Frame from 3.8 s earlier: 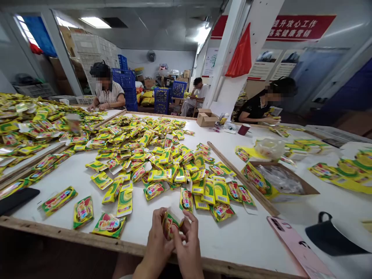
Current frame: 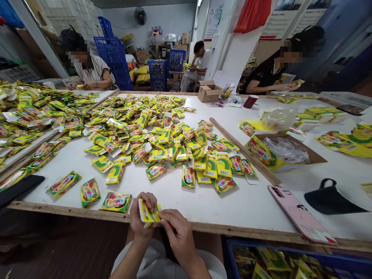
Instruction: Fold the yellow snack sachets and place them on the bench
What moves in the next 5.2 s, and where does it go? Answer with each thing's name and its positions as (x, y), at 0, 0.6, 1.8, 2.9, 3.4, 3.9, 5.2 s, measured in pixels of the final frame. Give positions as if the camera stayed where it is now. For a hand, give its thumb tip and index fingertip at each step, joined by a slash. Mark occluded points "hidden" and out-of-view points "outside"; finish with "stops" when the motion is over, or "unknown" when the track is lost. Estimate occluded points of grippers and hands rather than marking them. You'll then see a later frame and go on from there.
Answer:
yellow snack sachet: (149, 212) (148, 211) (170, 206) (170, 206) hidden hidden hidden
yellow snack sachet: (116, 202) (116, 202) (116, 202) (116, 202) (124, 202) (151, 197) (176, 206)
left hand: (137, 197)/(149, 209) (137, 196)/(148, 208) (170, 197)/(170, 190) (170, 194)/(171, 191) (129, 195)/(132, 185) (137, 195)/(143, 192) (169, 195)/(172, 195)
right hand: (163, 220)/(157, 219) (163, 220)/(155, 218) (174, 191)/(173, 191) (174, 192)/(172, 193) unknown

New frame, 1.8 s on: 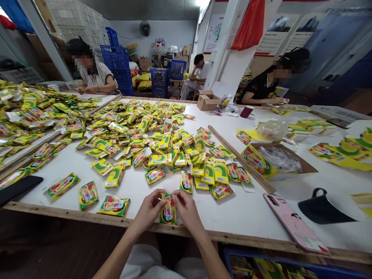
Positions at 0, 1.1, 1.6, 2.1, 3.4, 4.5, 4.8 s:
yellow snack sachet: (114, 205) (114, 205) (122, 206) (150, 201) (174, 211) stops
left hand: (169, 201)/(169, 194) (169, 198)/(170, 196) (129, 198)/(132, 188) (137, 198)/(143, 195) (168, 199)/(171, 199) stops

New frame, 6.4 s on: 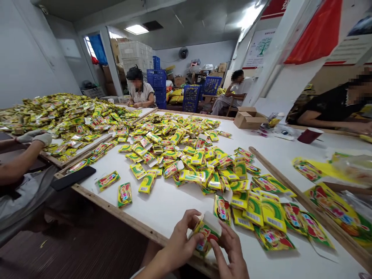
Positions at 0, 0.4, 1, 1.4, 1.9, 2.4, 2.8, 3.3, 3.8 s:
yellow snack sachet: (206, 233) (201, 235) (200, 241) (200, 237) (205, 244) hidden hidden hidden hidden
yellow snack sachet: (222, 209) (222, 209) (222, 209) (222, 209) (222, 209) (222, 209) (221, 212) (207, 240) (208, 242)
left hand: (203, 234)/(201, 215) (201, 229)/(205, 224) (201, 227)/(204, 225) (200, 220)/(203, 223) (201, 228)/(206, 225) (211, 236)/(213, 233) (206, 230)/(208, 226) (207, 229)/(204, 212) (205, 226)/(209, 223)
right hand: (213, 238)/(216, 221) (208, 233)/(205, 227) (205, 233)/(204, 225) (205, 226)/(204, 223) (220, 238)/(214, 233) (279, 271)/(274, 267) (217, 217)/(223, 211) (213, 233)/(215, 220) (215, 227)/(210, 227)

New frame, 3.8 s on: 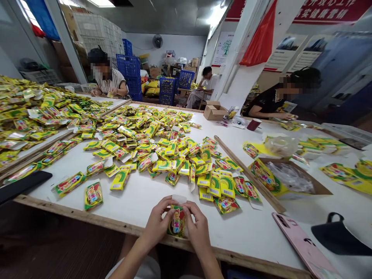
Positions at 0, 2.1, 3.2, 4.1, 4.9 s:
yellow snack sachet: (121, 177) (134, 184) (177, 219) (177, 221) hidden
left hand: (175, 208)/(179, 204) (138, 182)/(134, 175) (176, 203)/(177, 197) (177, 209)/(181, 209) (164, 171)/(165, 160)
right hand: (183, 206)/(179, 207) (202, 225)/(199, 222) (186, 205)/(183, 200) (181, 210)/(178, 208) (220, 238)/(216, 233)

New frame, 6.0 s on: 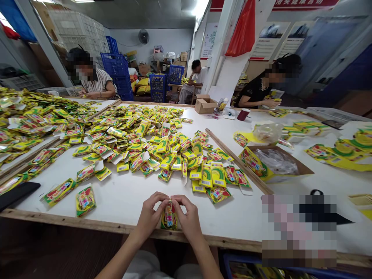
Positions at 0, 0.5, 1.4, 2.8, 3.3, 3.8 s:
yellow snack sachet: (165, 175) (165, 175) (165, 175) (167, 172) (175, 210) (178, 216)
left hand: (168, 200)/(171, 201) (169, 199)/(171, 200) (170, 194)/(172, 198) (171, 163)/(169, 157) (172, 210)/(169, 195) (177, 201)/(179, 197)
right hand: (174, 201)/(170, 200) (172, 198)/(171, 200) (173, 193)/(173, 198) (218, 228)/(215, 225) (183, 206)/(184, 196) (184, 198)/(183, 197)

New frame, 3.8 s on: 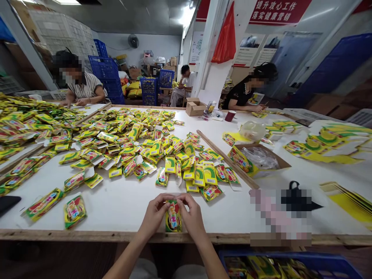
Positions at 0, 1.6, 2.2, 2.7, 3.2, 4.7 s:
yellow snack sachet: (162, 177) (164, 176) (172, 211) (166, 217) (165, 219) hidden
yellow snack sachet: (94, 180) (94, 180) (94, 180) (94, 180) (94, 180) (117, 192)
left hand: (171, 202)/(174, 198) (164, 180)/(163, 171) (166, 209)/(167, 197) (163, 209)/(166, 202) (164, 209)/(166, 206) (116, 186)/(119, 185)
right hand: (178, 199)/(177, 198) (211, 226)/(209, 227) (175, 206)/(178, 199) (173, 202)/(169, 198) (169, 208)/(165, 206) unknown

